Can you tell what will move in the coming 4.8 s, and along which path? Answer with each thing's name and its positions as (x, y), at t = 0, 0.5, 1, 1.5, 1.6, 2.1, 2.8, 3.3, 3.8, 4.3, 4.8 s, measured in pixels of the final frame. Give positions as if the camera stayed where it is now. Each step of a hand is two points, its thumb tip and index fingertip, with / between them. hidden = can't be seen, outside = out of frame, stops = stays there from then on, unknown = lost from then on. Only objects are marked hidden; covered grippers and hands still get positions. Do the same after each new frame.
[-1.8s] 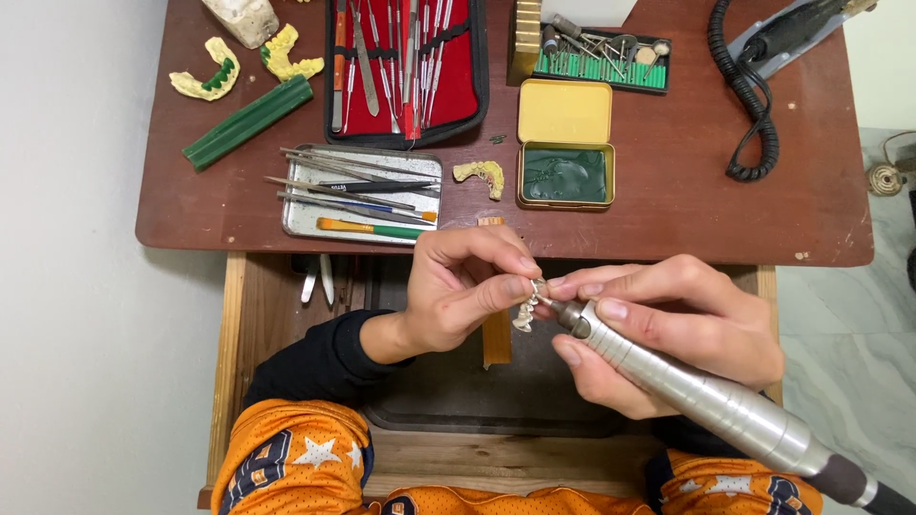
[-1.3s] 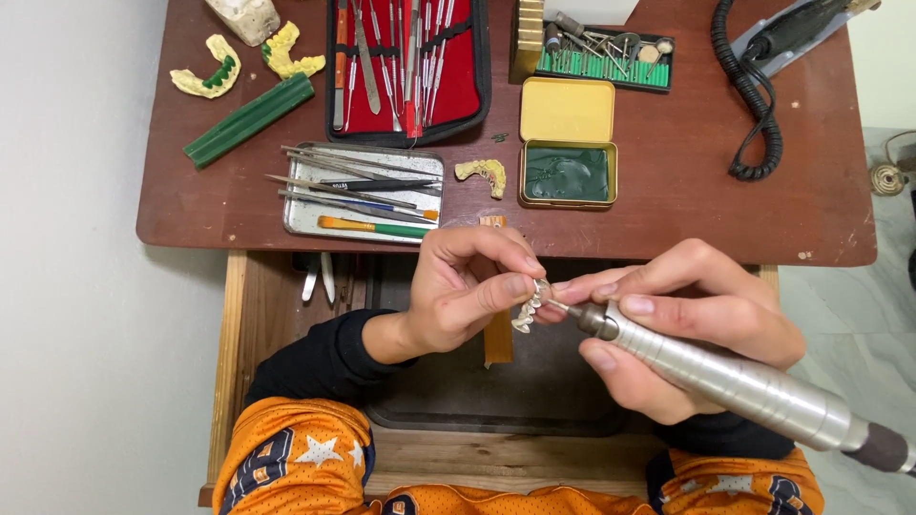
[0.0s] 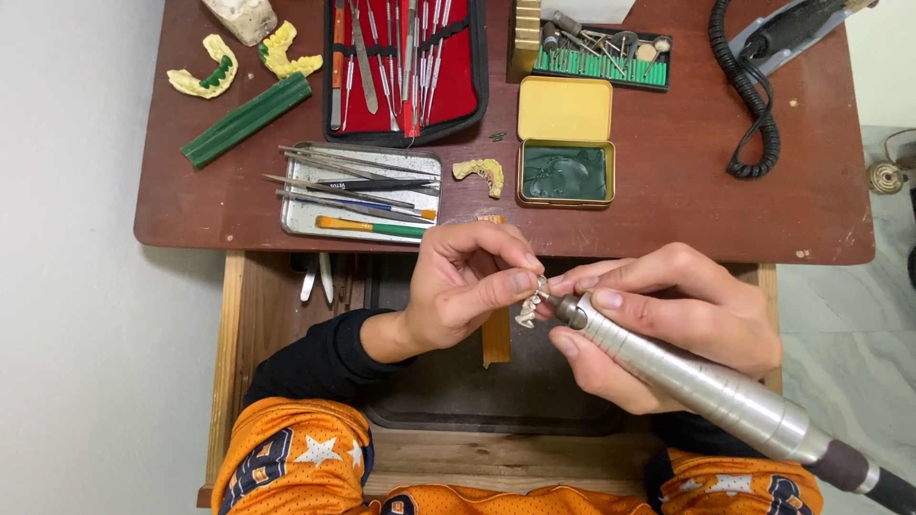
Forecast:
silver rotary handpiece: (716, 398) (727, 373) (740, 367) (749, 376) (748, 369) (742, 364) (725, 364) (724, 356) (724, 354) (727, 353) (720, 360)
silver metal teeth grill: (531, 303) (533, 303) (533, 299) (528, 279) (525, 280) (528, 297) (537, 290) stops
left hand: (532, 280)/(530, 270) (540, 279)/(541, 274) (544, 276)/(545, 264) (554, 303)/(548, 263) (544, 284)/(538, 264) (548, 313)/(505, 287) (521, 305)/(520, 299) (525, 307)/(530, 300) (526, 308)/(531, 303) stops
right hand: (562, 335)/(603, 300) (573, 329)/(614, 296) (602, 350)/(640, 316) (614, 361)/(658, 318) (611, 350)/(657, 308) (609, 347)/(646, 305) (582, 335)/(626, 298) (574, 326)/(616, 287) stops

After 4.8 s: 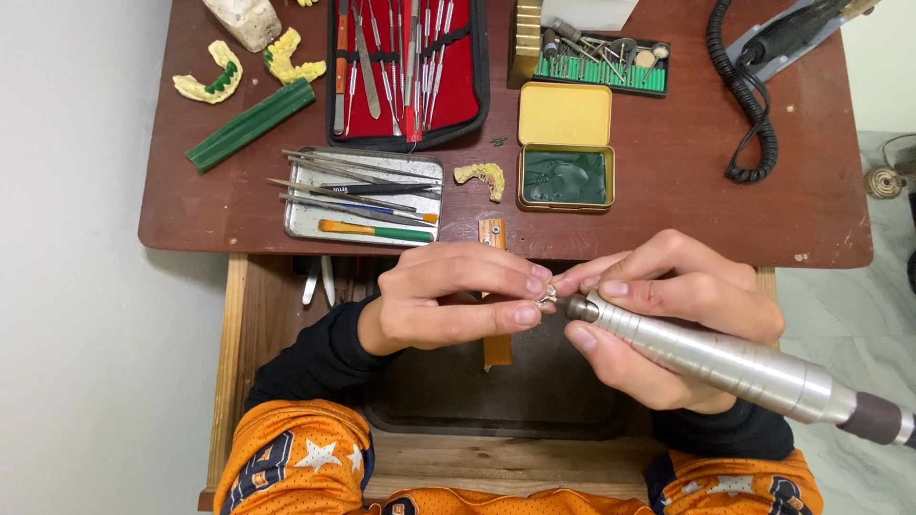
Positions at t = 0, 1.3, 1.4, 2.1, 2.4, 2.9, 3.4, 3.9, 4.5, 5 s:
silver rotary handpiece: (721, 363) (724, 367) (726, 371) (731, 363) (732, 366) (723, 379) (718, 383) (727, 383) (738, 369) (716, 379)
silver metal teeth grill: (547, 295) (548, 296) (549, 299) (549, 302) (548, 301) (543, 308) (542, 309) (545, 312) (537, 315) (537, 315)
left hand: (532, 315)/(536, 308) (529, 313)/(537, 307) (531, 312)/(537, 308) (536, 321)/(537, 315) (535, 325)/(537, 315) (520, 321)/(520, 318) (526, 323)/(521, 326) (525, 325)/(522, 328) (520, 327)/(515, 330) (522, 337)/(518, 336)
right hand: (576, 329)/(616, 295) (575, 327)/(617, 301) (575, 330)/(618, 302) (579, 335)/(618, 300) (578, 336)/(617, 304) (574, 340)/(612, 307) (572, 343)/(609, 314) (573, 343)/(609, 315) (597, 344)/(636, 315) (571, 346)/(608, 315)

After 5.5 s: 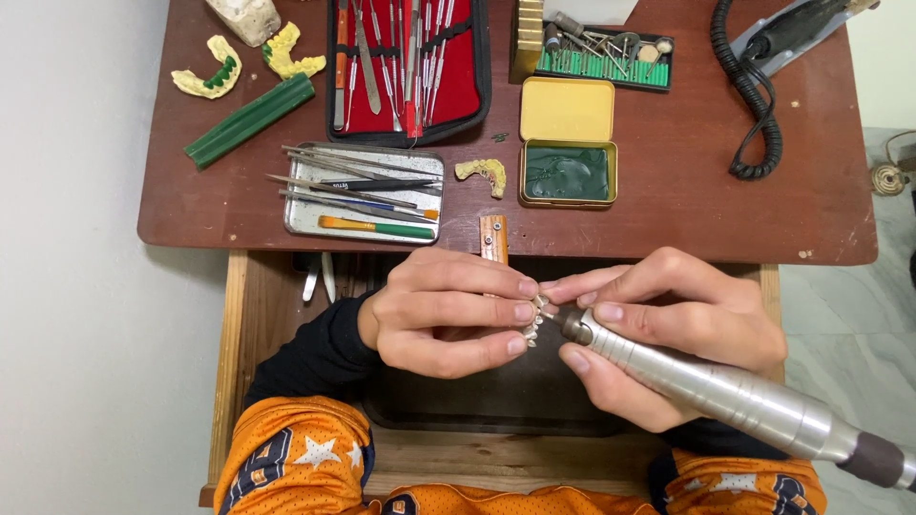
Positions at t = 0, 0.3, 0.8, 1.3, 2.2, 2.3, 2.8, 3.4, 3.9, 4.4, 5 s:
silver rotary handpiece: (720, 391) (726, 399) (713, 402) (715, 406) (732, 391) (731, 389) (729, 382) (732, 364) stops
left hand: (526, 337)/(515, 340) (523, 342)/(517, 350) (520, 343)/(516, 347) (518, 340)/(512, 344) (513, 341)/(507, 339) (515, 336)/(506, 337) (523, 329)/(516, 326) stops
right hand: (567, 349)/(600, 320) (571, 355)/(602, 323) (566, 353)/(597, 324) (559, 354)/(593, 327) (581, 363)/(622, 326) (584, 363)/(624, 323) (571, 356)/(607, 317) (575, 349)/(611, 317) (576, 345)/(613, 313) stops

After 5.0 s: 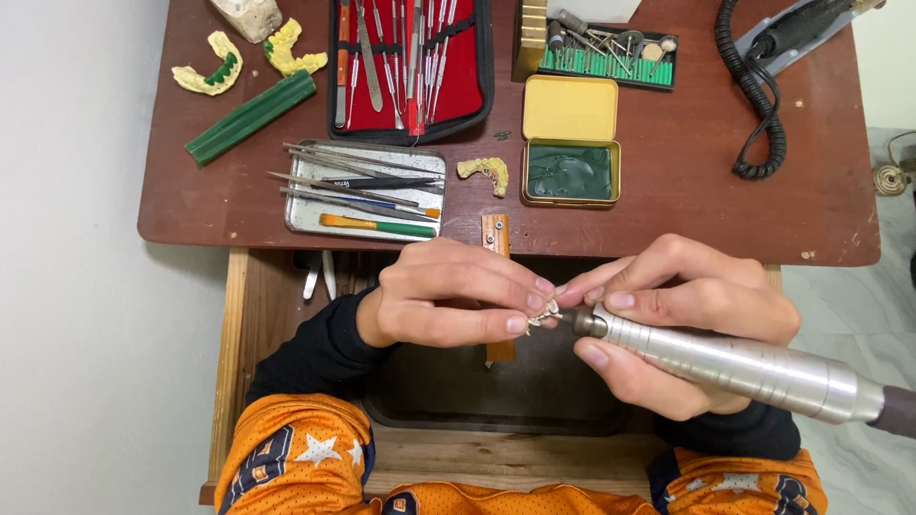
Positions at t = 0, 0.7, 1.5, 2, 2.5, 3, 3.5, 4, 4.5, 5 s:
silver rotary handpiece: (736, 366) (724, 371) (731, 381) (724, 390) (728, 395) (729, 394) (692, 338) (681, 347) (695, 358) (687, 376)
silver metal teeth grill: (541, 316) (538, 314) (542, 315) (541, 316) (542, 315) (543, 314) (534, 277) (528, 280) (525, 286) (526, 294)
left hand: (525, 325)/(525, 322) (523, 321)/(518, 321) (526, 326)/(519, 329) (525, 330)/(519, 333) (525, 330)/(520, 332) (525, 333)/(522, 332) (520, 288)/(514, 288) (515, 287)/(504, 288) (515, 297)/(507, 302) (514, 305)/(503, 314)
right hand: (583, 349)/(616, 308) (576, 350)/(613, 311) (576, 350)/(611, 319) (572, 352)/(607, 320) (570, 353)/(604, 320) (571, 352)/(602, 322) (557, 312)/(591, 288) (549, 309)/(586, 287) (560, 325)/(595, 296) (548, 330)/(582, 304)

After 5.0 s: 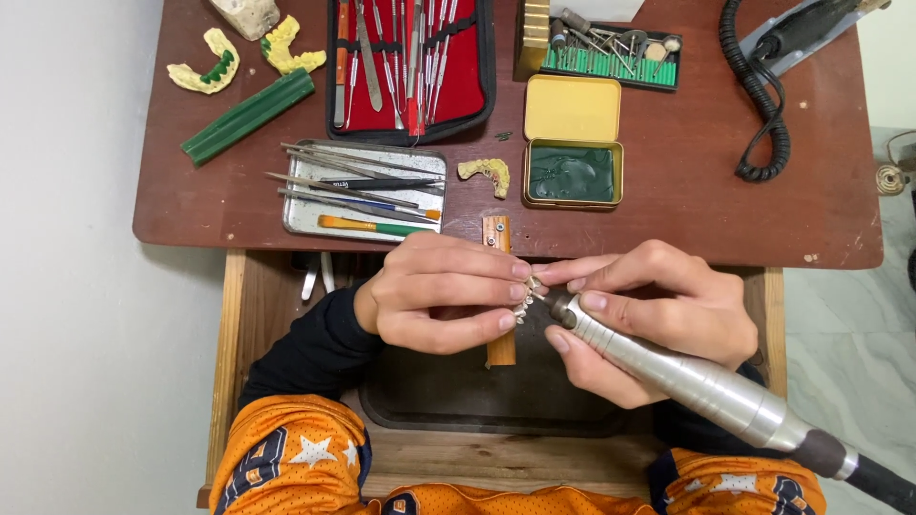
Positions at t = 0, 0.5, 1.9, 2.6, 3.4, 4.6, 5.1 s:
silver rotary handpiece: (690, 383) (689, 386) (734, 362) (740, 361) (731, 367) (719, 382) (722, 380)
silver metal teeth grill: (527, 299) (526, 303) (526, 308) (552, 278) (545, 284) (542, 301) (545, 305)
left hand: (514, 310)/(504, 319) (514, 317)/(505, 324) (513, 337)/(508, 331) (545, 295)/(530, 272) (550, 302)/(520, 279) (547, 319)/(527, 300) (544, 321)/(530, 301)
right hand: (549, 335)/(584, 309) (552, 343)/(584, 314) (594, 340)/(636, 311) (612, 345)/(650, 310) (593, 333)/(639, 299) (574, 340)/(619, 307) (574, 343)/(614, 308)

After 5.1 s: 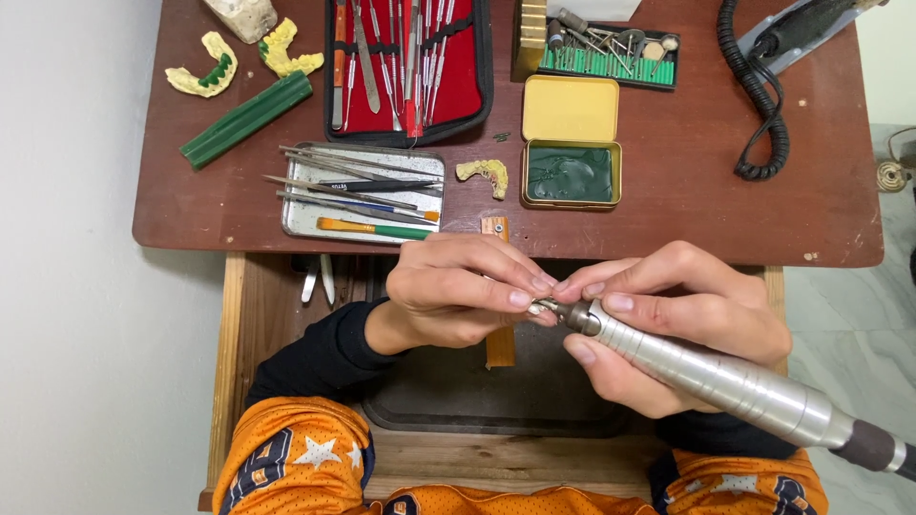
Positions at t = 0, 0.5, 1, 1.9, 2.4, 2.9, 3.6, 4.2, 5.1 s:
silver rotary handpiece: (721, 381) (725, 384) (739, 380) (734, 384) (726, 390) (727, 392) (734, 387) (736, 384) (746, 382)
silver metal teeth grill: (544, 306) (546, 312) (548, 318) (550, 318) (548, 323) (551, 325) (549, 329) (548, 328) (534, 325)
right hand: (573, 344)/(613, 309) (579, 346)/(620, 310) (603, 355)/(647, 319) (580, 349)/(621, 313) (571, 353)/(610, 315) (573, 356)/(610, 321) (580, 354)/(619, 316) (584, 356)/(620, 315) (601, 358)/(649, 318)

